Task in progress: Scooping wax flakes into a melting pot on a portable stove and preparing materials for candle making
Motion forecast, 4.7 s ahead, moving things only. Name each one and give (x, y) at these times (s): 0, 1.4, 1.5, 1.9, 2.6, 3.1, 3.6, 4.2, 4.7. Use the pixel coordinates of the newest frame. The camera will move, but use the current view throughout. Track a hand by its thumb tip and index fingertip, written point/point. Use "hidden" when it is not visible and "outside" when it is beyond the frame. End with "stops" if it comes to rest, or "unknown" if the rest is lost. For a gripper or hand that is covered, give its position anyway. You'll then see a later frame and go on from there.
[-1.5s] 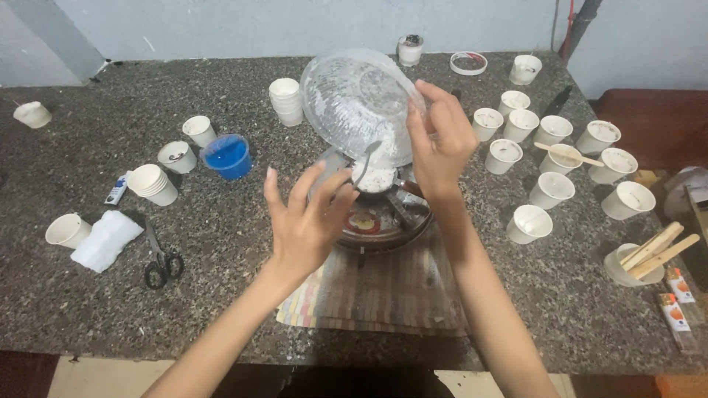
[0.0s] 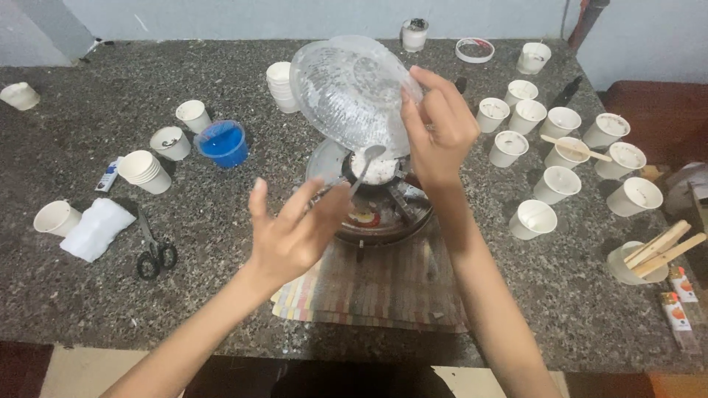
clear plastic bowl: (354, 95) (360, 94) (356, 95) (363, 92) (369, 92) (374, 84) (324, 157) (210, 218) (205, 218)
metal spoon: (365, 168) (364, 129) (369, 129) (371, 158) (367, 155) (372, 166) (299, 168) (184, 225) hidden
left hand: (352, 202)/(344, 206) (357, 155)/(340, 156) (358, 157)/(350, 155) (359, 183)/(349, 190) (360, 183)/(346, 189) (346, 211)/(351, 200) (251, 173)/(244, 182) (80, 236)/(90, 215) (121, 223)/(236, 173)
right hand: (409, 89)/(426, 124) (419, 89)/(429, 119) (416, 90)/(431, 123) (423, 87)/(434, 118) (427, 85)/(440, 118) (437, 77)/(442, 112) (371, 125)/(389, 136) (248, 206)/(247, 177) (389, 180)/(268, 194)

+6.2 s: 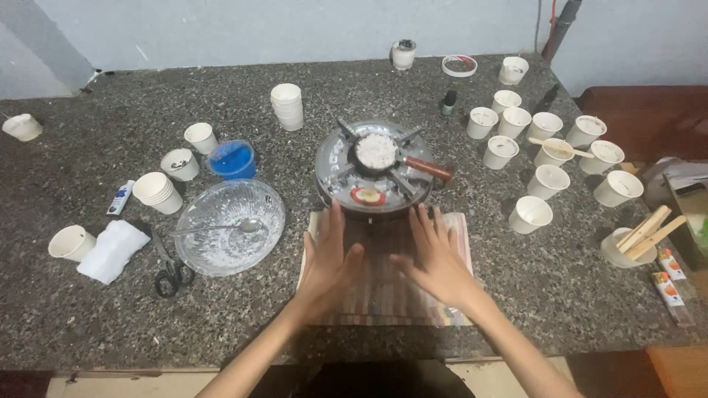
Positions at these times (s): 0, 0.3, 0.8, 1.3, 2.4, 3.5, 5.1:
round portable stove: (373, 171) (371, 152) (371, 147) stops
small melting pot with wooden handle: (376, 154) (373, 132) (372, 126) stops
left hand: (365, 242)/(338, 197) (372, 208)/(341, 170) (377, 313)/(374, 251) (341, 345)/(346, 278) (377, 287)/(383, 240) (384, 288)/(382, 254) (403, 214)/(413, 174)
right hand: (390, 260)/(411, 213) (392, 230)/(409, 186) (413, 294)/(417, 232) (440, 298)/(434, 248) (430, 291)/(436, 234) (445, 291)/(455, 265) (369, 18)/outside

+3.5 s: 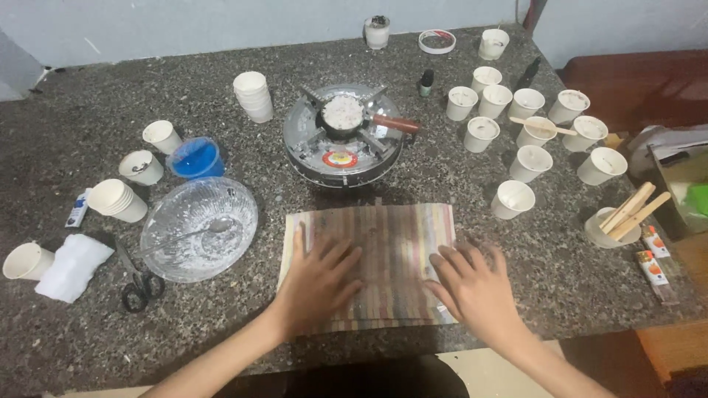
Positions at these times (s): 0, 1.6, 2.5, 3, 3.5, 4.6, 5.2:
striped cloth towel: (370, 266) (369, 269) (369, 269) (369, 269) (372, 270) (374, 260) (376, 251)
left hand: (362, 287)/(359, 251) (378, 208)/(385, 167) (372, 209)/(379, 164) (355, 211)/(365, 177) (293, 317)/(297, 301) (302, 220)/(298, 219) (283, 219)/(281, 227)
right hand: (426, 285)/(435, 258) outside unknown

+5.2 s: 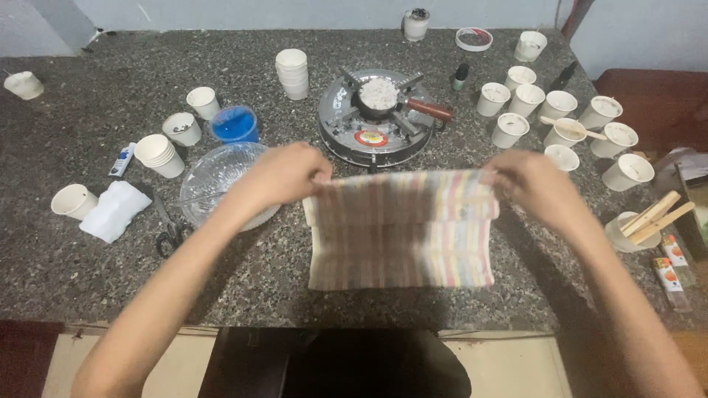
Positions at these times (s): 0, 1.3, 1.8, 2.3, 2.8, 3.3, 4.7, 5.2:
round portable stove: (376, 119) (376, 119) (376, 119) (376, 119) (376, 119) (376, 119) (372, 121) (374, 151)
small melting pot with wooden handle: (378, 96) (378, 96) (378, 96) (378, 96) (378, 96) (378, 96) (377, 99) (413, 102)
striped cloth towel: (400, 227) (395, 236) (394, 237) (387, 240) (391, 239) (391, 243) stops
left hand: (317, 187)/(315, 193) (319, 222)/(325, 207) (386, 270)/(392, 235) (339, 300)/(348, 253) (376, 260)/(380, 223) (336, 289)/(345, 254) (372, 168)/(363, 168) (358, 204)/(342, 203)
right hand: (489, 180)/(482, 178) (455, 214)/(455, 200) (411, 248)/(407, 217) (455, 267)/(444, 230) (400, 248)/(398, 211) (448, 296)/(442, 249) (418, 115)/(428, 114) (458, 133)/(465, 130)

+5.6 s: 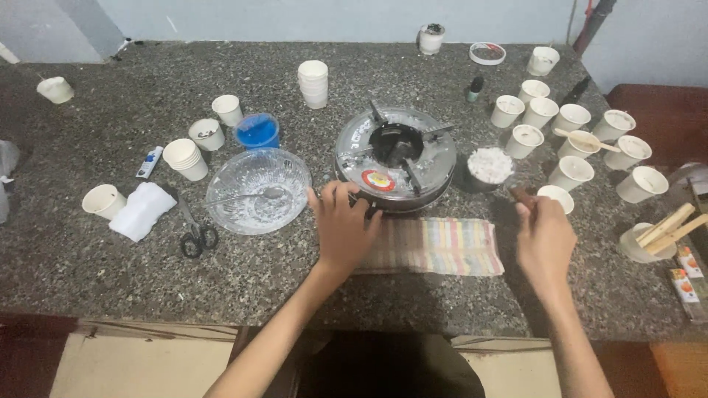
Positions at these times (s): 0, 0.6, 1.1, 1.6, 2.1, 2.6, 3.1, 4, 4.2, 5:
small melting pot with wooden handle: (489, 168) (482, 183) stops
left hand: (379, 212)/(361, 211) (378, 214)/(363, 212) (378, 213)/(366, 213) (376, 210)/(366, 206) (378, 208)/(363, 208) (383, 210)/(344, 177) (388, 214)/(343, 147) (375, 214)/(348, 149) stops
right hand: (522, 207)/(531, 209) (502, 216)/(527, 199) (449, 139)/(431, 128) (447, 132)/(429, 126) (446, 138)/(430, 133) (447, 136)/(426, 131) (447, 136)/(425, 132) (450, 137)/(425, 131) (449, 138)/(426, 132) (414, 144)/(393, 135)

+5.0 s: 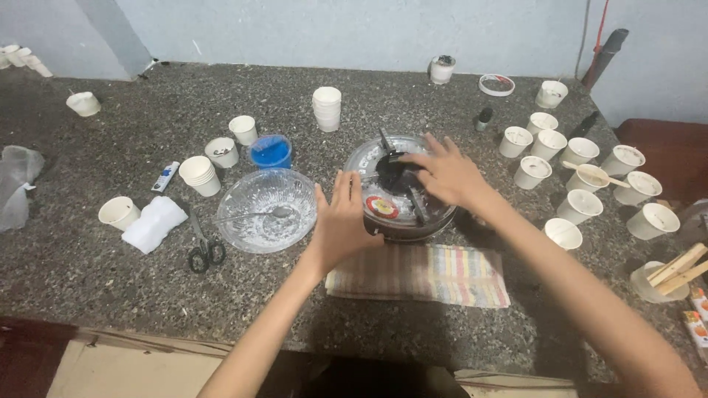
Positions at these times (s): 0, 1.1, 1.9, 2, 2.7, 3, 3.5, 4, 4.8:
black-handled scissors: (202, 245) (202, 245) (202, 245) (202, 245) (202, 245) (202, 245) (202, 245) (201, 252) (225, 180)
small matchstick: hidden hidden hidden hidden hidden (507, 140) (500, 143) (537, 148) hidden
left hand: (381, 241)/(359, 176) (378, 241)/(360, 175) (370, 244)/(352, 224) (364, 241)/(352, 225) (293, 188)/(282, 181) (234, 157)/(235, 162) (201, 240)/(188, 254) (202, 271)/(186, 273) (218, 194)/(198, 192)
right hand: (421, 171)/(400, 161) (405, 172)/(406, 171) (409, 167)/(405, 161) (413, 159)/(408, 153) (481, 129)/(479, 115) (490, 133)/(487, 122) (488, 139)/(487, 130) (526, 143)/(527, 131) (574, 162)/(573, 151)

